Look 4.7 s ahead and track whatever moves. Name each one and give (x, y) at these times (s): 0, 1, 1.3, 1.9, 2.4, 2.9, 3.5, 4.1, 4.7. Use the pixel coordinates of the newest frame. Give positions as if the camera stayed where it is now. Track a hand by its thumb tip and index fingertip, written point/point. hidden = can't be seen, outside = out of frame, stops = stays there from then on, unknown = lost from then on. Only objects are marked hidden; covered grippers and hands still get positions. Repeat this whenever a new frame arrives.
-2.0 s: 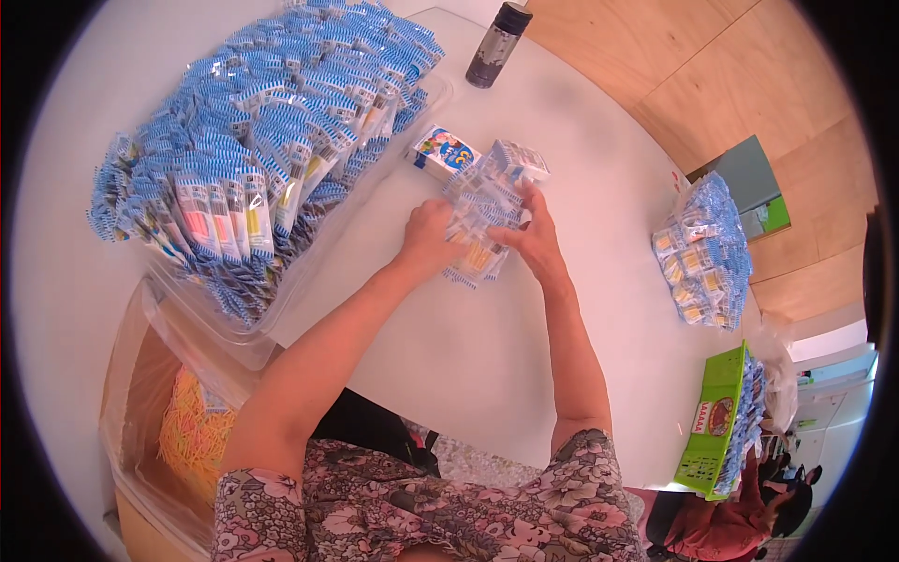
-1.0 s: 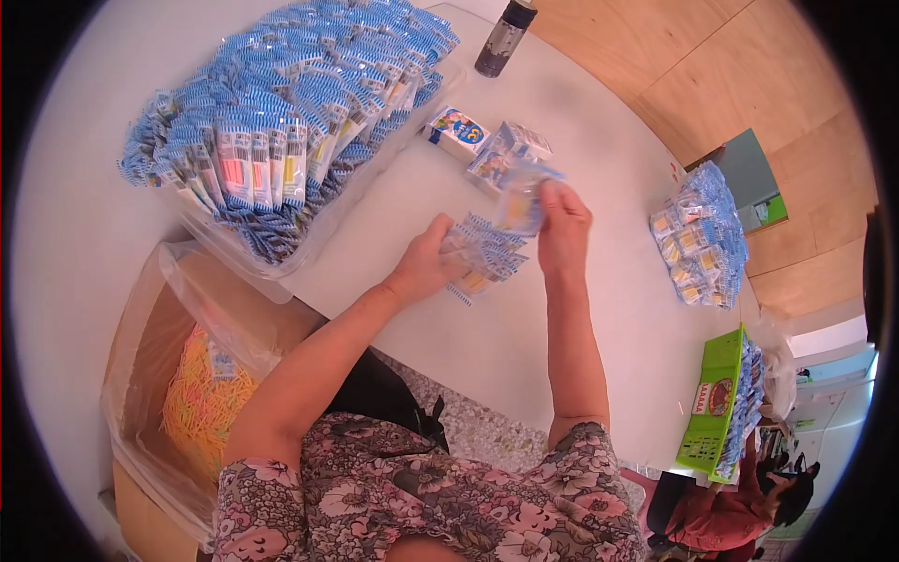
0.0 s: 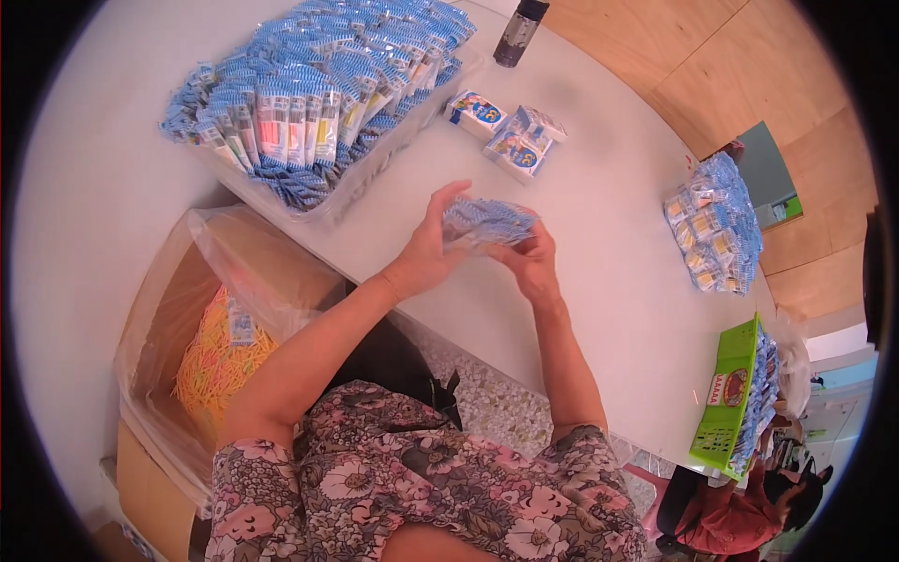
bunch of filled blue-striped packets: (486, 226) (456, 235) (456, 236) (453, 231) (454, 237) (276, 144) (236, 158) stops
left hand: (464, 251)/(464, 185) (435, 259)/(427, 197) (425, 234)/(430, 215) (437, 222)/(443, 216) (409, 233)/(403, 206) (206, 332)/(204, 311) (207, 346)/(208, 336) (205, 343)/(207, 334) (189, 337)/(192, 328)
right hand: (486, 249)/(497, 206) (463, 254)/(464, 213) (466, 250)/(468, 219) (458, 249)/(462, 212) (460, 246)/(459, 215) (287, 150)/(322, 126) (277, 161)/(272, 93) (269, 156)/(259, 72) (403, 294)/(397, 244)

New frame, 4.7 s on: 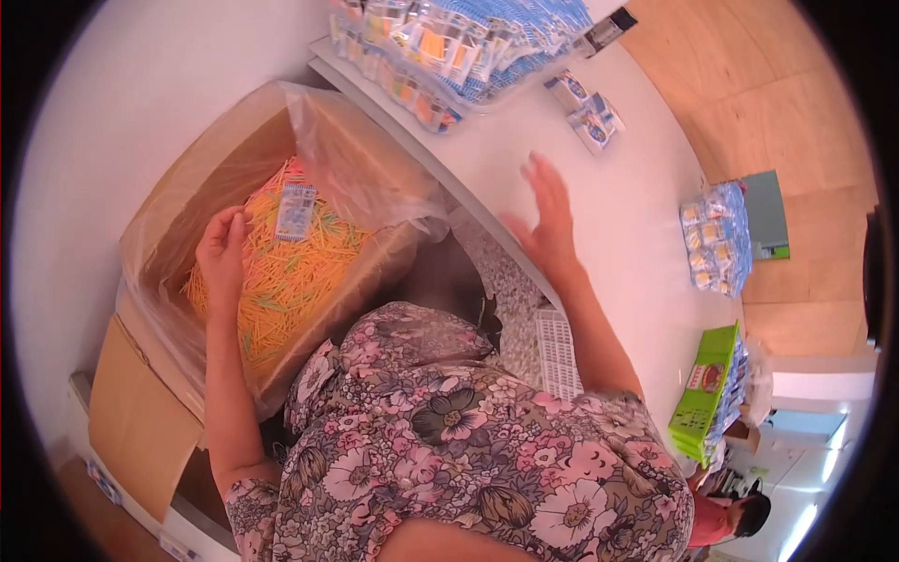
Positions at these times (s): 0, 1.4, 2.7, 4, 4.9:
single blue-striped clear packet: (295, 211) (295, 211) (295, 211) (294, 211) (195, 209)
left hand: (238, 217)/(243, 208) (201, 216)/(205, 207) (257, 239)/(255, 237) (288, 208)/(286, 209) (192, 216)/(193, 211)
right hand: (508, 212)/(529, 165) (517, 254)/(527, 209) unknown

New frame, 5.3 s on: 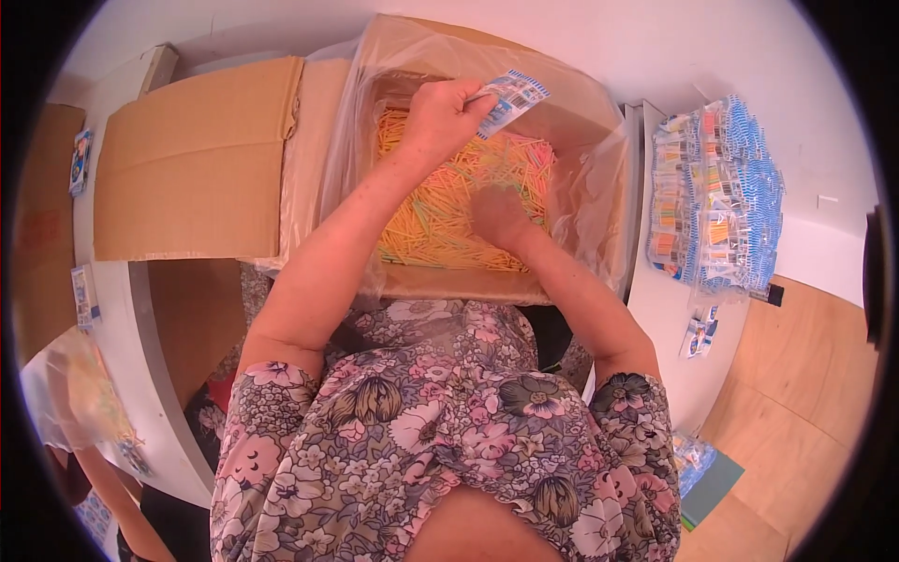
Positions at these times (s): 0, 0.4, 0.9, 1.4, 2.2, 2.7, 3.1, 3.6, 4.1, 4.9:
single blue-striped clear packet: (507, 101) (505, 98) (493, 93) (481, 87) (513, 203) (526, 230) (506, 237) (514, 244) (512, 205) (518, 208)
bundle of colorful thin sticks: hidden hidden hidden (490, 149) (527, 160) (535, 186) (550, 195) (531, 183) (537, 248) (541, 251)
left hand: (492, 101)/(479, 104) (489, 98)/(483, 99) (479, 92)/(481, 89) (469, 91)/(475, 83) (512, 194)/(515, 196) (511, 211)/(519, 206) (500, 225)/(507, 221) (511, 227)/(513, 226) (506, 195)/(510, 197) (501, 202)/(509, 200)
right hand: (481, 215)/(481, 207) (475, 213)/(478, 207) (492, 146)/(485, 152) (474, 132)/(469, 145) (520, 141)/(514, 133) (525, 186)/(530, 186) (557, 178)/(554, 191) (520, 183)/(525, 189) (533, 242)/(542, 245) (539, 239)/(538, 240)

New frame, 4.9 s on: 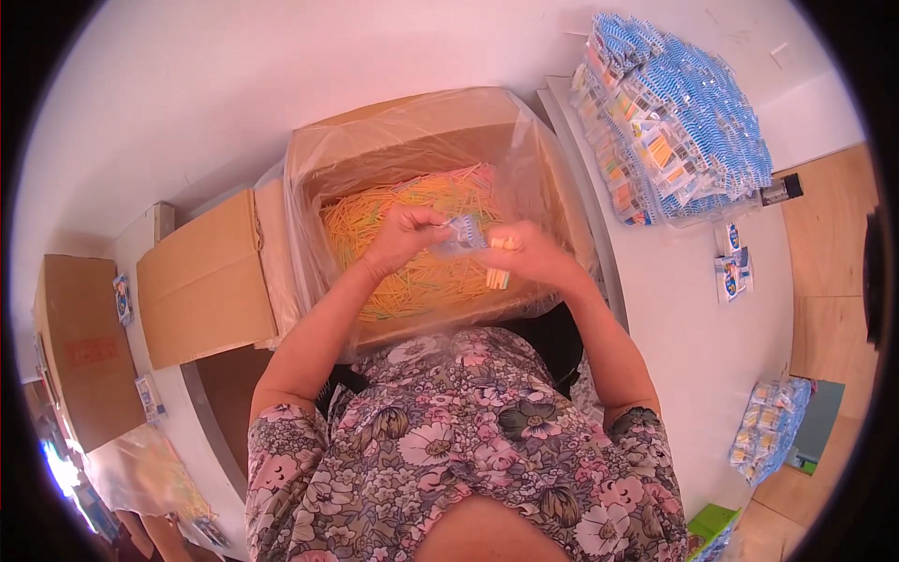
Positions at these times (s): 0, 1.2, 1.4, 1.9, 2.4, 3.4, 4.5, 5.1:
single blue-striped clear packet: (461, 235) (462, 220) (474, 214) (692, 182) (657, 158) hidden hidden hidden
bundle of colorful thin sticks: (499, 263) (480, 205) (539, 196) (688, 185) (654, 164) hidden hidden hidden
stack of empty blue-and-white wrappers: (743, 271) (743, 271) (743, 271) (743, 271) (743, 271) (762, 288) (558, 263) (499, 240)
left hand: (447, 235)/(455, 231) (450, 225)/(459, 220) (450, 225)/(458, 227) (584, 209)/(597, 190) (634, 169)/(642, 162) (625, 174)/(627, 136) (549, 201)/(546, 210) (491, 200)/(493, 207)
right hand: (485, 253)/(490, 255) (459, 201)/(475, 195) (468, 215)/(488, 191) (687, 182)/(698, 158) (740, 230)/(751, 228) (759, 288)/(760, 294) (599, 288)/(593, 258) (536, 200)/(520, 205)

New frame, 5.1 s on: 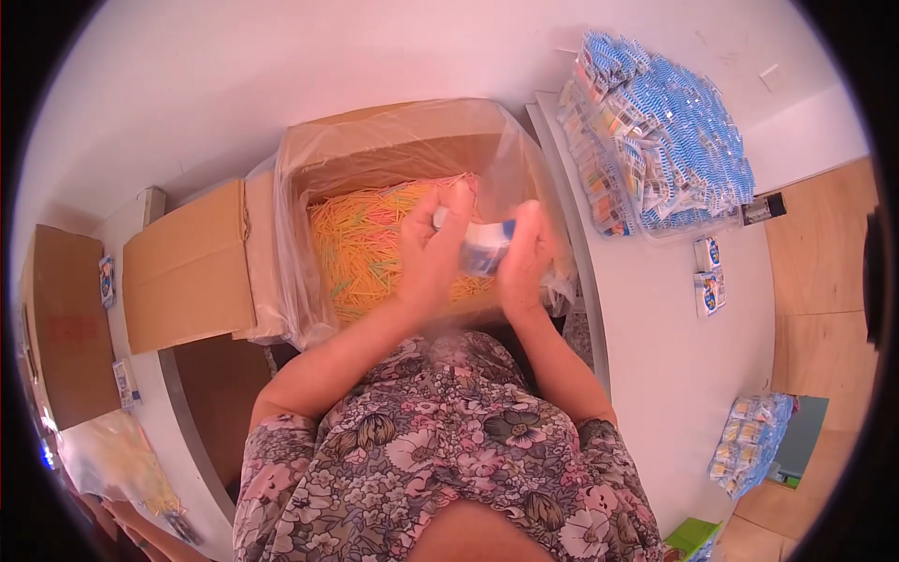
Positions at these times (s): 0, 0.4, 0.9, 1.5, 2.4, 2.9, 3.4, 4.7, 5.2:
stack of empty blue-and-white wrappers: (478, 240) (469, 267) (475, 220) (484, 233) (498, 253) (509, 248) (522, 242) (489, 269) (495, 275)
left hand: (471, 202)/(473, 208) (451, 215)/(432, 233) (465, 203)/(462, 203) (534, 294)/(499, 292) (481, 188)/(472, 220) (521, 312)/(506, 314) (504, 228)/(491, 204) (474, 267)/(470, 241) (453, 262)/(456, 258)
right hand: (515, 205)/(500, 210) (489, 198)/(465, 209) (495, 233)/(516, 199) (496, 215)/(480, 242) (487, 253)/(505, 219) (522, 227)/(478, 241) (539, 257)/(558, 231) (513, 250)/(521, 219) (518, 252)/(525, 225)

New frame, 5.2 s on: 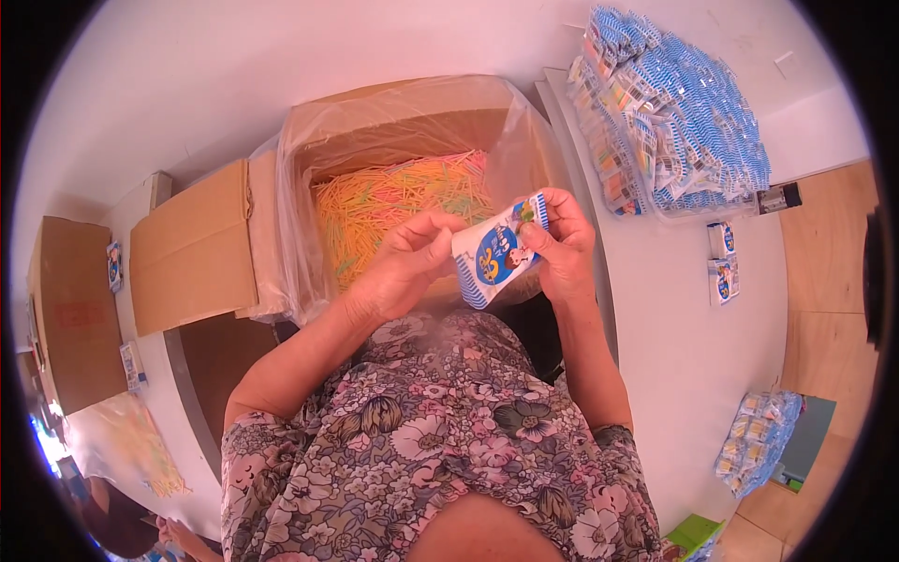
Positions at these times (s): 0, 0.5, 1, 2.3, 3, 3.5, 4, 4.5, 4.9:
stack of empty blue-and-white wrappers: (499, 250) (503, 260) (495, 227) (414, 201) (435, 202) (436, 204) (439, 219) (409, 187) (362, 217)
left hand: (455, 235)/(459, 232) (465, 250)/(470, 244) (378, 251)/(372, 256) (409, 199)/(400, 178) (423, 184)/(412, 200) (405, 182)/(401, 168) (422, 173)/(425, 180) (403, 185)/(394, 165) (357, 206)/(353, 199)
right hand: (523, 227)/(532, 199) (519, 237)/(527, 216) (521, 219)/(537, 200) (413, 182)/(421, 179) (477, 165)/(448, 182) (457, 201)/(465, 170) (468, 181)/(456, 182) (448, 136)/(444, 162) (454, 212)/(458, 205)

